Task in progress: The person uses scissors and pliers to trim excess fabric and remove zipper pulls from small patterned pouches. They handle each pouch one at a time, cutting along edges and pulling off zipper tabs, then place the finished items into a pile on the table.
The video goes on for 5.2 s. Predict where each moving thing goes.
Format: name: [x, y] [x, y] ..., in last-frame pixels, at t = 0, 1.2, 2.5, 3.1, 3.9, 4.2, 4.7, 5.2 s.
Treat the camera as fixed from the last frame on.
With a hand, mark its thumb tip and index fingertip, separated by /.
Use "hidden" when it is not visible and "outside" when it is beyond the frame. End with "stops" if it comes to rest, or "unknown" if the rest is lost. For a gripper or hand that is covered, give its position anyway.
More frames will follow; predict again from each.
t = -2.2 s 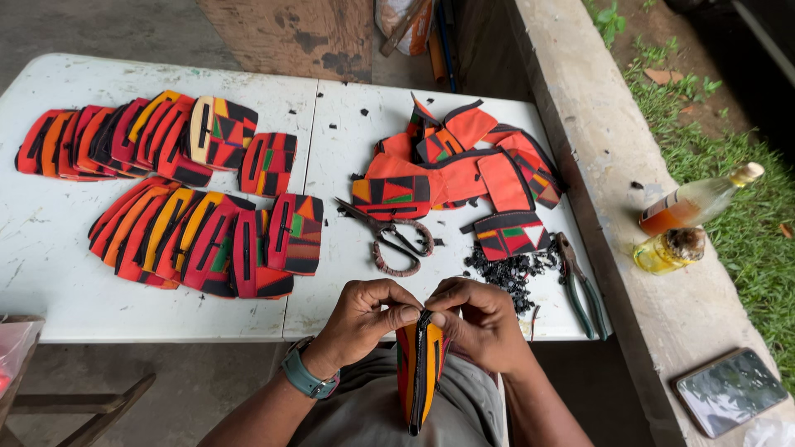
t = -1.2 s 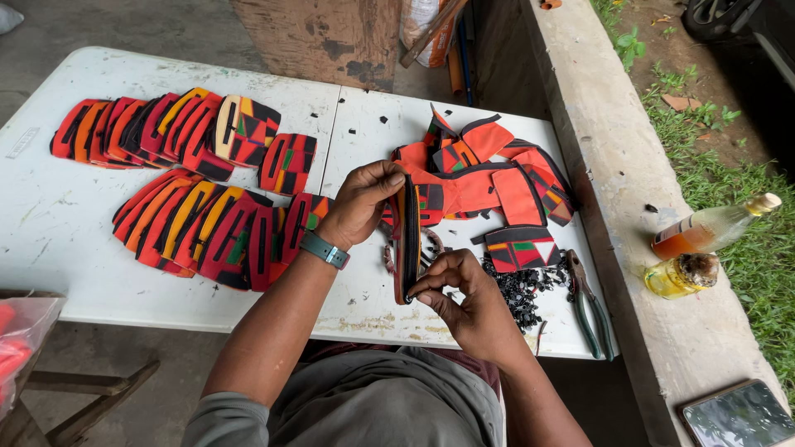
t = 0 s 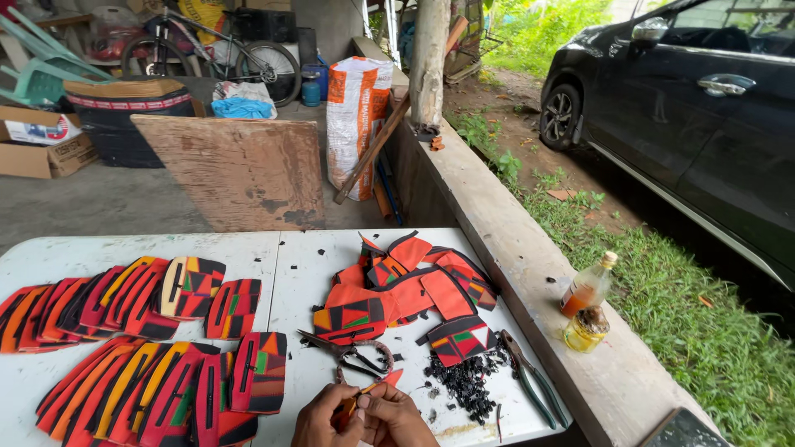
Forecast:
patterned pouch with yellow zipper band: [355, 407] [358, 401] [361, 328] [337, 322] [361, 324] [357, 326] [321, 328] [331, 338]
green-handled pliers: [530, 376] [530, 376] [530, 376] [530, 376] [530, 376] [530, 376] [510, 350] [529, 368]
left hand: [356, 413]/[351, 388] [327, 369]/[332, 376] [333, 316]/[328, 314] [292, 330]/[293, 325] [334, 327]/[332, 320] [329, 325]/[326, 322] [261, 314]/[262, 315] [307, 327]/[303, 317]
right hand: [367, 399]/[371, 398] [339, 395]/[342, 391] [409, 372]/[391, 351] [366, 382]/[372, 358] [374, 357]/[364, 358] [373, 361]/[362, 361] [496, 373]/[506, 354] [539, 403]/[548, 393]

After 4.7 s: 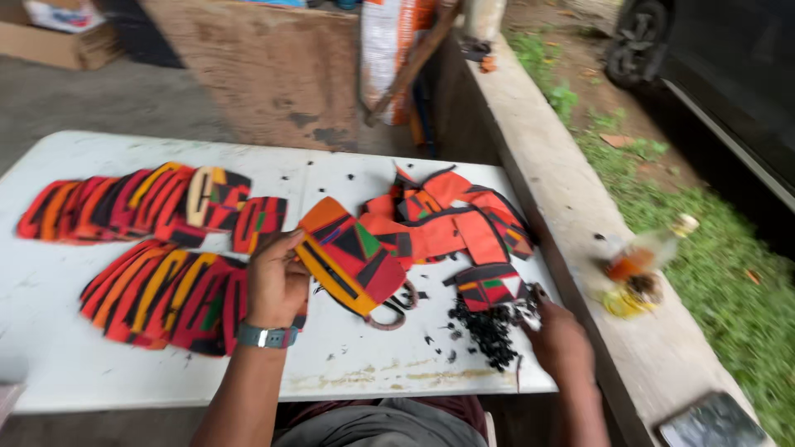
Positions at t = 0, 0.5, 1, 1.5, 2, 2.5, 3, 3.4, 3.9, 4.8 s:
patterned pouch with yellow zipper band: [350, 257] [360, 269] [375, 299] [364, 301] [376, 309] [378, 321] [378, 312] [377, 319] [353, 246] [351, 242]
green-handled pliers: [542, 304] [552, 323] [525, 304] [429, 296] [429, 300] [433, 303] [433, 304] [447, 297] [433, 331] [394, 342]
left hand: [291, 236]/[291, 237] [337, 255]/[333, 244] [359, 285]/[358, 280] [371, 303]/[370, 285] [374, 312]/[378, 284] [379, 318]/[382, 290] [373, 316]/[378, 293] [350, 340]/[363, 296] [348, 270]/[343, 239] [358, 273]/[335, 245]
right hand: [520, 324]/[534, 307] [555, 356]/[566, 348] [538, 340]/[533, 303] [488, 324]/[465, 290] [488, 333]/[463, 287] [497, 332]/[467, 296] [491, 321]/[467, 299] [484, 307]/[474, 288] [451, 385]/[429, 348] [407, 395]/[386, 358]

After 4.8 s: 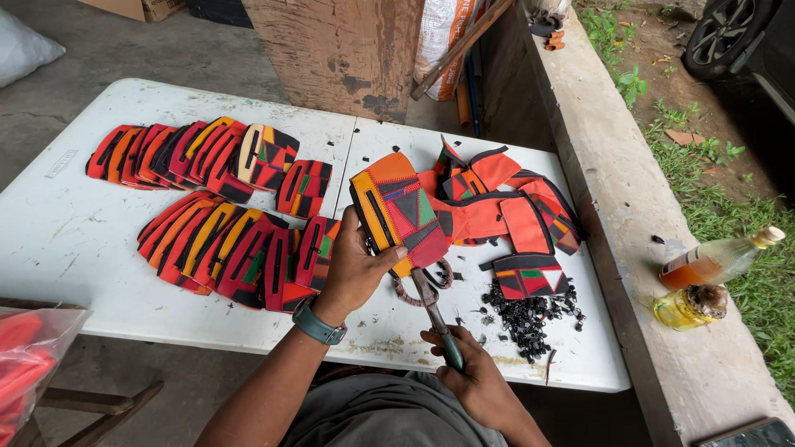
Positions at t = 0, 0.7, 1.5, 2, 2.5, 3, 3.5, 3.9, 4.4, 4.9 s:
patterned pouch with yellow zipper band: [400, 215] [406, 233] [428, 270] [308, 195] [327, 179] [347, 180] [321, 150] [284, 156] [280, 163] [280, 163]
green-handled pliers: [437, 320] [434, 338] [435, 363] [504, 342] [617, 315] [591, 300] [580, 281] [568, 268] [582, 281] [582, 281]
small stack of red patterned pouches: [303, 189] [303, 189] [303, 189] [303, 189] [303, 189] [318, 183] [308, 160] [261, 157] stops
fanned bunch of patterned pouches: [234, 252] [234, 252] [234, 252] [234, 252] [234, 252] [234, 252] [234, 252] [234, 252] [257, 257] [282, 252]
left hand: [404, 247]/[384, 216] [410, 264]/[398, 239] [418, 282]/[420, 274] [308, 198]/[290, 195] [328, 201]/[301, 179] [344, 207]/[309, 181] [315, 174]/[296, 155] [267, 185]/[234, 158] [204, 249]/[168, 246] [264, 259]/[237, 230]
right hand: [442, 375]/[423, 335] [432, 379]/[436, 354] [451, 418]/[443, 374] [493, 369]/[490, 339] [592, 326]/[621, 308] [572, 320]/[605, 298] [570, 301]/[592, 279] [534, 281]/[556, 255] [293, 335]/[303, 245] [299, 299]/[319, 235]

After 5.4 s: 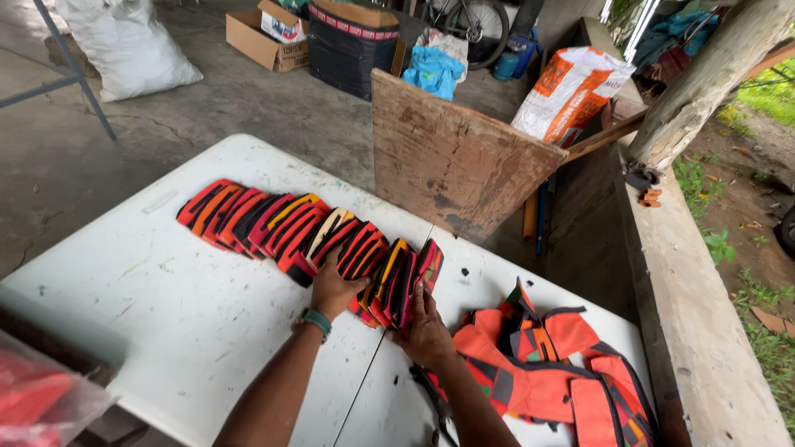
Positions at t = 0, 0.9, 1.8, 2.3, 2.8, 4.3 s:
scissors with wrapped handles: [434, 407] outside outside outside outside outside
unfolded patterned pouch with orange lining: [487, 372] [482, 376] [357, 422] [316, 385] [319, 422] outside
left hand: [367, 280]/[338, 242] [483, 400]/[486, 358] [352, 393]/[368, 363] [379, 419]/[383, 344] [387, 376]/[374, 366] [396, 425]/[386, 401]
right hand: [384, 333]/[423, 279] outside/[478, 435] outside outside outside outside

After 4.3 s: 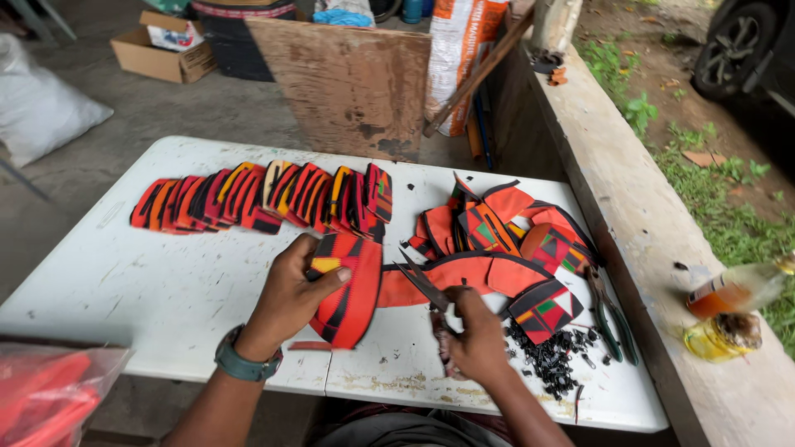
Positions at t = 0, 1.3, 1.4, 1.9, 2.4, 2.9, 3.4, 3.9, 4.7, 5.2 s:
scissors with wrapped handles: [437, 302] [490, 378] [485, 383] [457, 364] [453, 356] [457, 355] [458, 355] [454, 354] [365, 305] [334, 286]
unfolded patterned pouch with orange lining: [344, 289] [327, 325] [326, 325] [327, 324] [325, 323] [323, 328] [323, 328] [321, 329] [321, 334] [328, 331]
left hand: [348, 271]/[337, 260] [413, 346]/[406, 344] [409, 336]/[407, 339] [407, 333]/[405, 337] [407, 330]/[404, 334] [401, 325]/[399, 328] [405, 327]/[401, 329] [400, 328]/[397, 330] [322, 334]/[308, 316] [255, 289]/[264, 276]
right hand: [436, 321]/[442, 299] [499, 405]/[497, 369] [490, 407]/[487, 368] [468, 389]/[466, 356] [465, 378]/[462, 344] [464, 374]/[468, 344] [473, 381]/[471, 347] [465, 378]/[465, 346] [373, 326]/[373, 300] [337, 300]/[344, 289]

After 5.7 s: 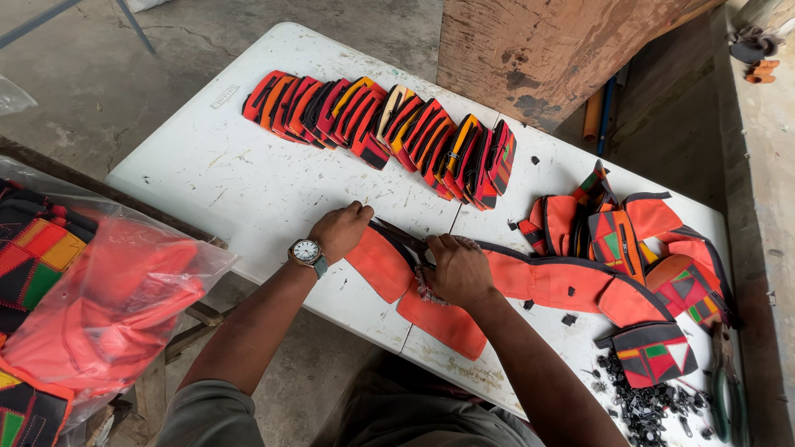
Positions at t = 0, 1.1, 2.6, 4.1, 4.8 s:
scissors with wrapped handles: [419, 248] [419, 249] [543, 323] [643, 327] [626, 300]
unfolded patterned pouch with orange lining: [409, 288] [412, 284] [493, 254] [596, 291] [578, 281]
left hand: [358, 220]/[359, 218] [357, 220]/[363, 214] [475, 251]/[491, 243] [594, 305]/[595, 289] [550, 309]/[544, 294]
right hand: [423, 269]/[431, 242] [430, 270]/[432, 242] [547, 326]/[521, 305] [635, 329]/[587, 324] [577, 314]/[589, 325]

